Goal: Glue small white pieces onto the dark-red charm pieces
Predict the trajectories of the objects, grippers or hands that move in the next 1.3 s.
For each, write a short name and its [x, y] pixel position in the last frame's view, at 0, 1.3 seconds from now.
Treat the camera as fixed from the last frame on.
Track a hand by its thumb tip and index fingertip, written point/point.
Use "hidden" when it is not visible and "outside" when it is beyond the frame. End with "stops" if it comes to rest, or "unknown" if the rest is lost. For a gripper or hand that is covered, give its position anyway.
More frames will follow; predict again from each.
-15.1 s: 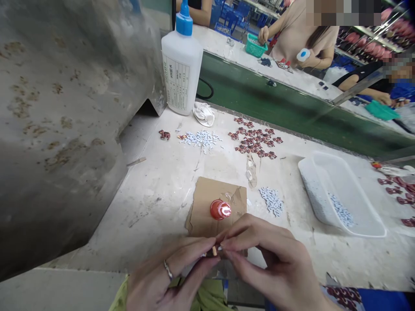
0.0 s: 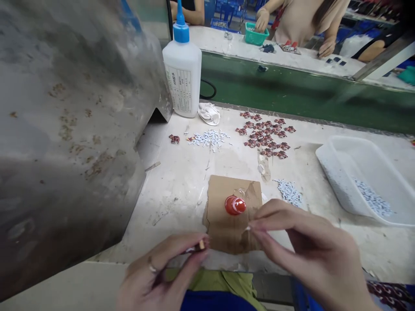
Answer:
dark-red charm piece: [200, 245] [229, 252]
left hand: [201, 252]/[204, 246] [220, 256]/[229, 250]
right hand: [255, 229]/[254, 236] [257, 266]/[235, 258]

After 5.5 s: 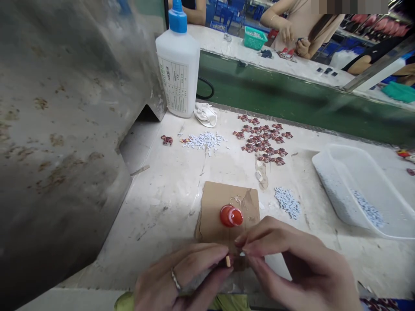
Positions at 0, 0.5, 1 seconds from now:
small white piece: [242, 253] [232, 259] hidden
right hand: [252, 254]/[248, 265] [240, 264]/[231, 270] [252, 274]/[233, 269]

